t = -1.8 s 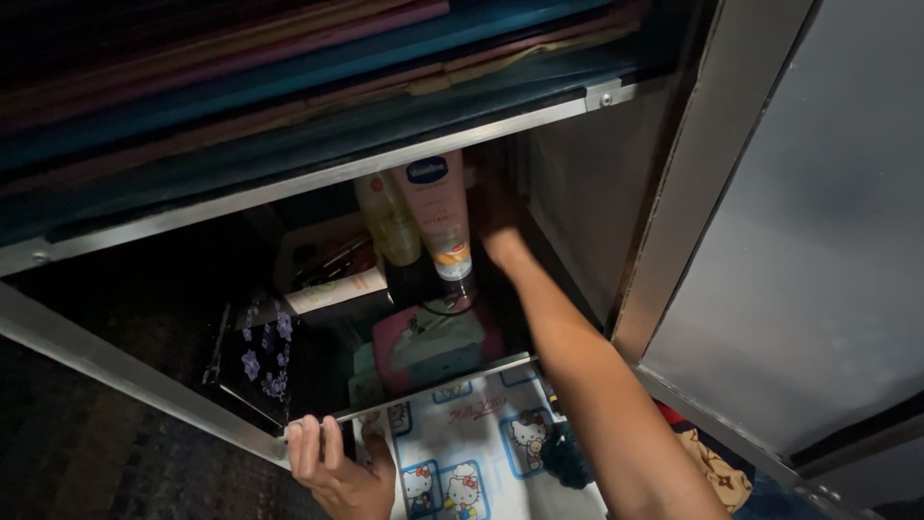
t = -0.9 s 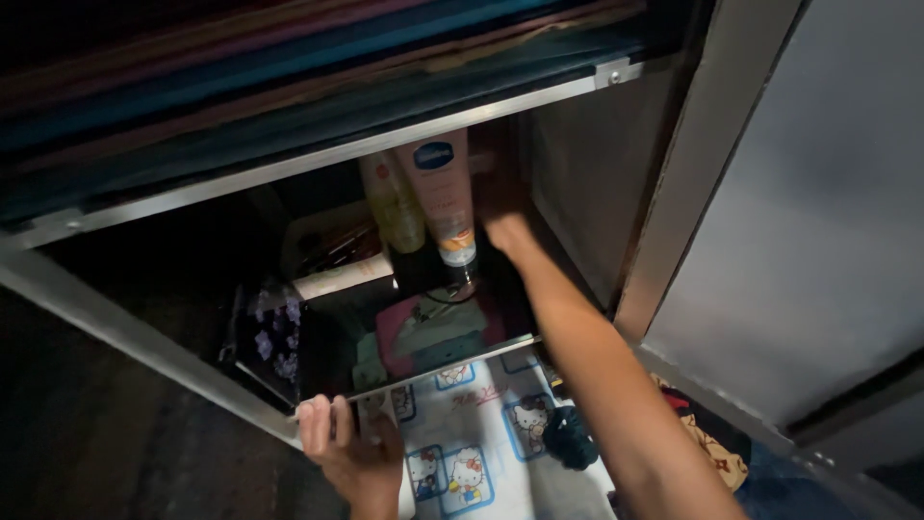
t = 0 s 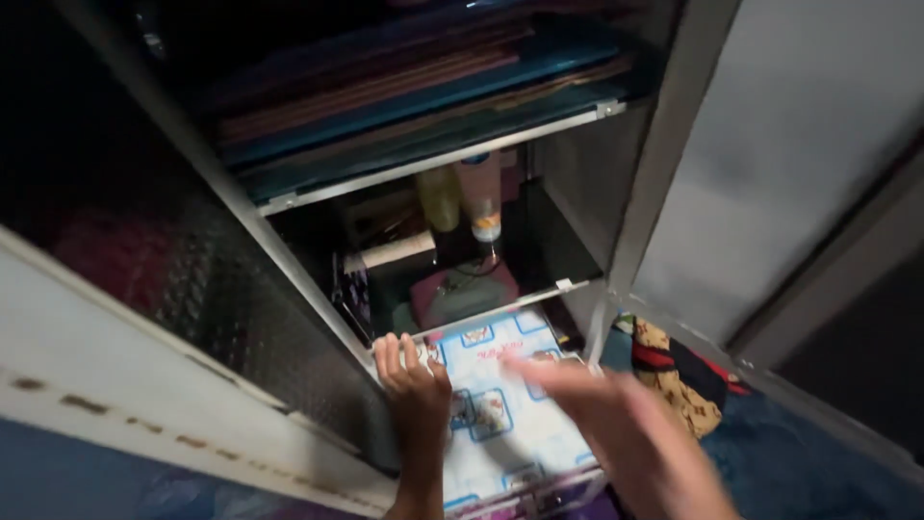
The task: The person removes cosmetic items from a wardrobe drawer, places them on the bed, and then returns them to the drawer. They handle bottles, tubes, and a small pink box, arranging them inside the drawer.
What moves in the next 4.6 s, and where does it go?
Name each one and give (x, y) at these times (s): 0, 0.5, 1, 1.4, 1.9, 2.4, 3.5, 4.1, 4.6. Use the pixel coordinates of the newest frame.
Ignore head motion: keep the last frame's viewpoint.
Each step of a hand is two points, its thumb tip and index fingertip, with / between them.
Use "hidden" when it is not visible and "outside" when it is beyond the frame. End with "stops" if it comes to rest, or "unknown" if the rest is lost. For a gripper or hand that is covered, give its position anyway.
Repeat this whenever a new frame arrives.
left hand: (425, 357)/(405, 339) (433, 378)/(400, 338) (531, 479)/(516, 436) outside outside outside outside outside outside

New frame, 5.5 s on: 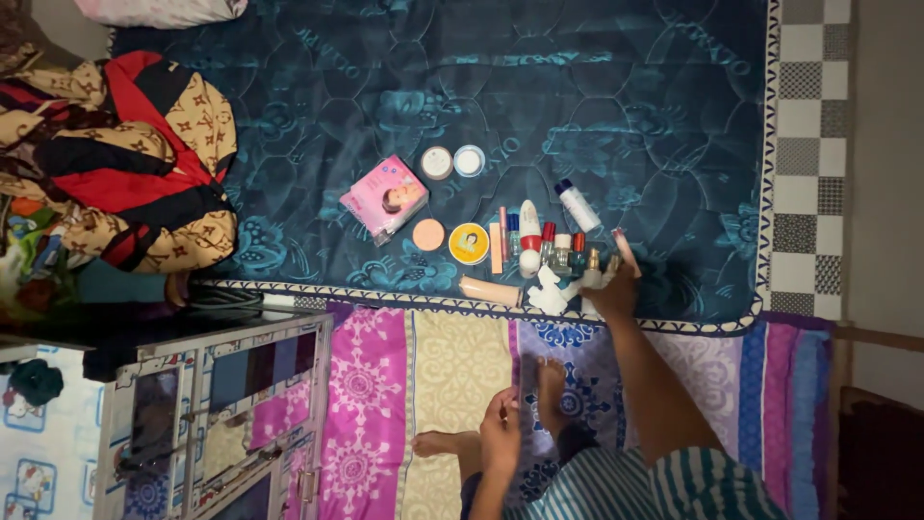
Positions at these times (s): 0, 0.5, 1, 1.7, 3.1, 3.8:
white pump bottle with gold cap: (591, 280) (594, 253) (527, 255) (312, 396) outside outside
white pump bottle with gold cap: (609, 272) (609, 259) (560, 267) (366, 392) outside (56, 458)
left hand: (511, 402)/(516, 390) (506, 411)/(510, 397) (516, 335)/(508, 317) (251, 448)/(305, 392) outside outside
right hand: (576, 288)/(620, 259) (584, 270)/(607, 254) (532, 278)/(535, 242) (296, 425)/(293, 385) outside (44, 455)/(15, 453)

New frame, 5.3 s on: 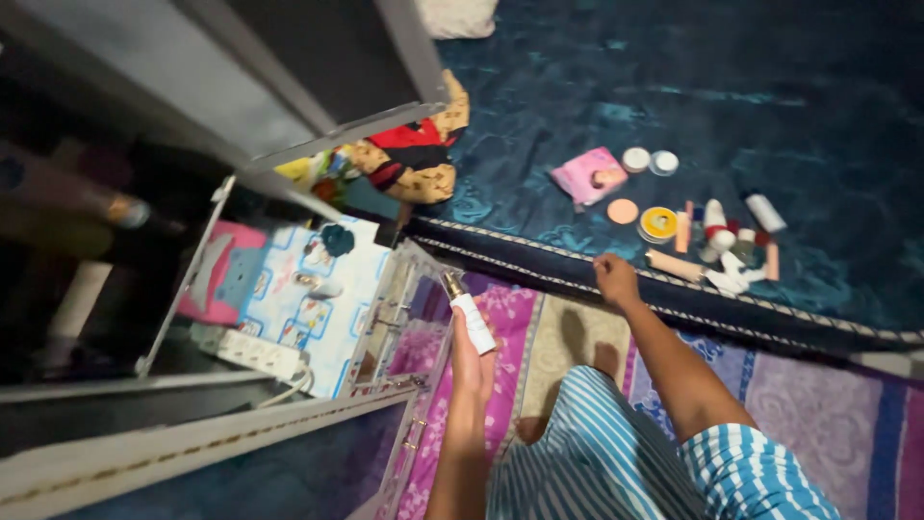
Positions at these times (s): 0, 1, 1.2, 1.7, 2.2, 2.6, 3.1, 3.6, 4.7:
white pump bottle with gold cap: (471, 315) (644, 289) (656, 290) (641, 273) (542, 266) (469, 316) (354, 334) (290, 362) (231, 329)
crumpled white tissue: (733, 276) (726, 280) (722, 286) (716, 264) (574, 264) (476, 312) (358, 360) (265, 383) (252, 310)
left hand: (454, 310)/(478, 303) (638, 280)/(633, 272) (651, 283)/(646, 275) (636, 270)/(607, 271) (551, 263)/(526, 265) (460, 315)/(444, 299) (342, 352)/(362, 299) (267, 377)/(291, 326) (188, 344)/(206, 300)
right hand: (595, 263)/(594, 261) (705, 304)/(702, 288) (692, 318)/(693, 309) (710, 287)/(706, 276) (578, 287)/(581, 281) (494, 314)/(453, 300) (358, 354)/(312, 327) (302, 394)/(251, 362) (292, 293)/(266, 288)

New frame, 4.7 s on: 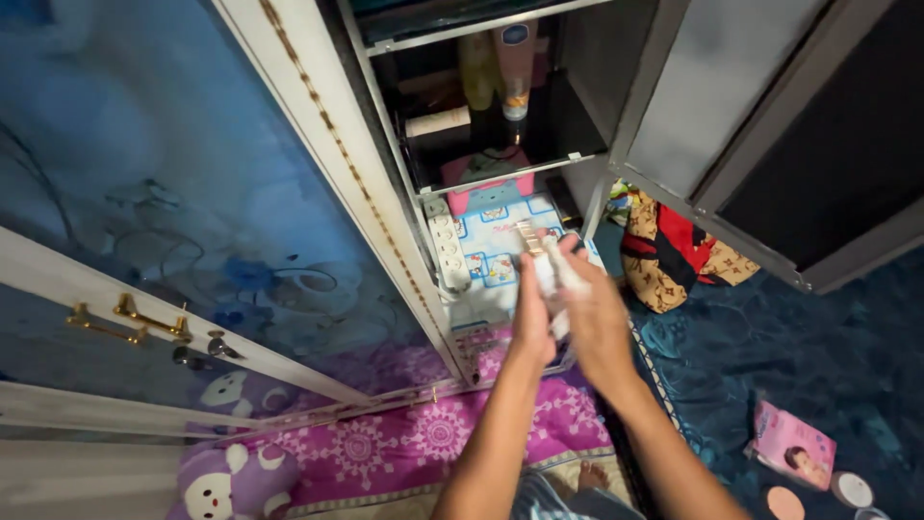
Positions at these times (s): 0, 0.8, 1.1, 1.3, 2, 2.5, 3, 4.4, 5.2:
white pump bottle with gold cap: (539, 263) (617, 215) (601, 237) (559, 261) (571, 253) (591, 274) (611, 295) (576, 258) (585, 261)
crumpled white tissue: (569, 272) (597, 291) (608, 298) (586, 291) (587, 241) (593, 206) (634, 227) (585, 266) (605, 258)
left hand: (522, 247)/(541, 228) (630, 238)/(601, 204) (606, 244)/(616, 234) (547, 227)/(567, 210) (575, 230)/(582, 223) (579, 242)/(588, 220) (619, 264)/(618, 272) (579, 249)/(555, 228) (571, 259)/(592, 247)
right hand: (593, 288)/(582, 266) (593, 260)/(598, 220) (593, 262)/(599, 218) (577, 277)/(568, 254) (589, 256)/(575, 226) (581, 246)/(565, 216) (645, 199)/(631, 190) (588, 278)/(581, 263) (605, 239)/(598, 225)

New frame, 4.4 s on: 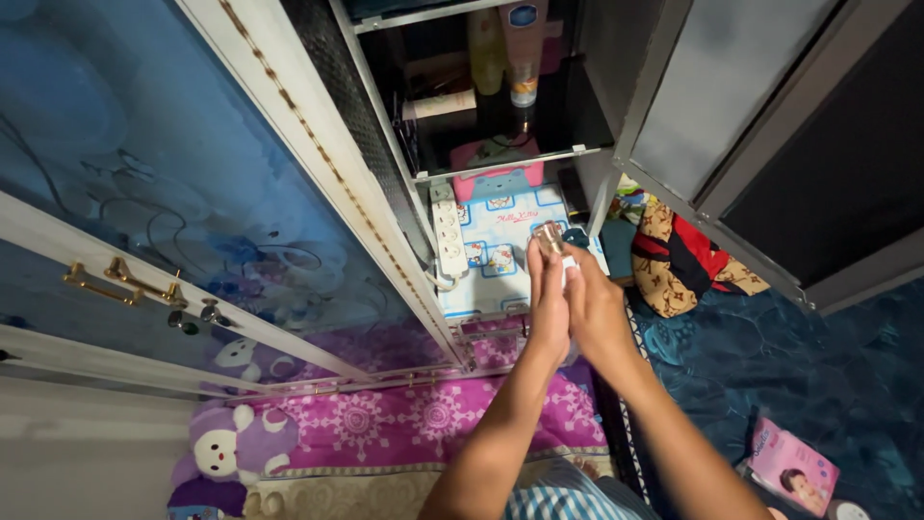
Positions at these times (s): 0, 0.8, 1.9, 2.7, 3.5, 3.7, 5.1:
white pump bottle with gold cap: (554, 257) (568, 260) (544, 251) (569, 256) (578, 308) (526, 249) hidden
crumpled white tissue: (569, 266) (583, 260) (554, 281) (573, 267) (546, 265) (537, 264) (559, 295)
left hand: (556, 248)/(538, 224) (552, 257)/(580, 246) (560, 227)/(565, 219) (558, 253)/(599, 236) (548, 261)/(567, 244) (514, 248)/(537, 219) (552, 256)/(557, 253)
right hand: (569, 278)/(565, 262) (584, 239)/(581, 225) (553, 283)/(542, 258) (558, 274)/(544, 247) (572, 227)/(549, 225) (527, 287)/(518, 253) (541, 296)/(520, 291)

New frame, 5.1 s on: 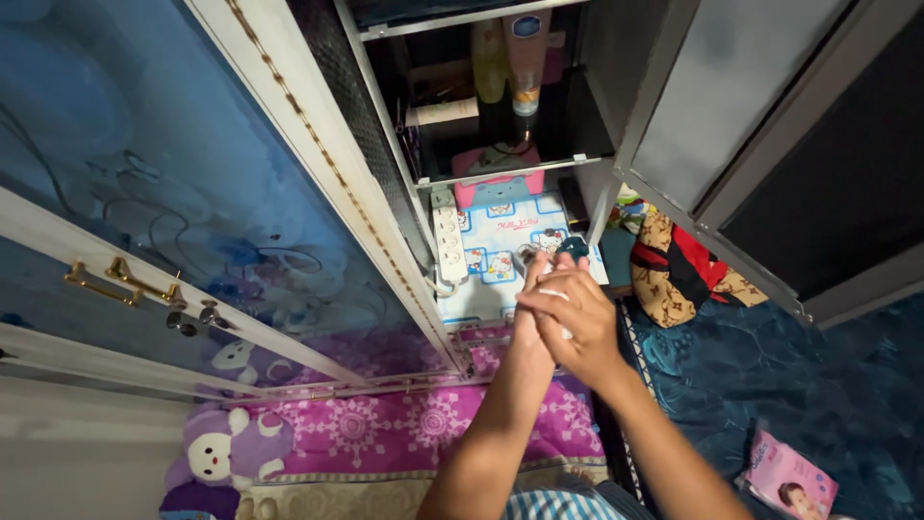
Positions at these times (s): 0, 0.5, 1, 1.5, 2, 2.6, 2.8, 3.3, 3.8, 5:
white pump bottle with gold cap: hidden hidden (603, 289) (540, 247) (531, 275) (560, 295) (545, 270) (585, 325) (550, 312) (482, 294)
crumpled white tissue: (557, 300) (572, 254) (565, 260) (558, 266) (552, 292) (581, 301) (552, 270) (552, 263) (551, 256) (479, 296)
left hand: (551, 261)/(556, 259) (569, 267)/(580, 252) (577, 274)/(597, 264) (526, 262)/(547, 252) (525, 253)/(547, 250) (564, 269)/(574, 269) (553, 264)/(573, 250) (565, 265)/(565, 246) (510, 285)/(518, 254) (465, 287)/(484, 276)
right hand: (539, 301)/(518, 296) (559, 272)/(539, 243) (633, 189)/(606, 218) (551, 292)/(528, 256) (562, 281)/(546, 280) (586, 260)/(577, 286) (546, 288)/(539, 260) (561, 257)/(547, 210) (532, 247)/(524, 233) (464, 297)/(470, 242)

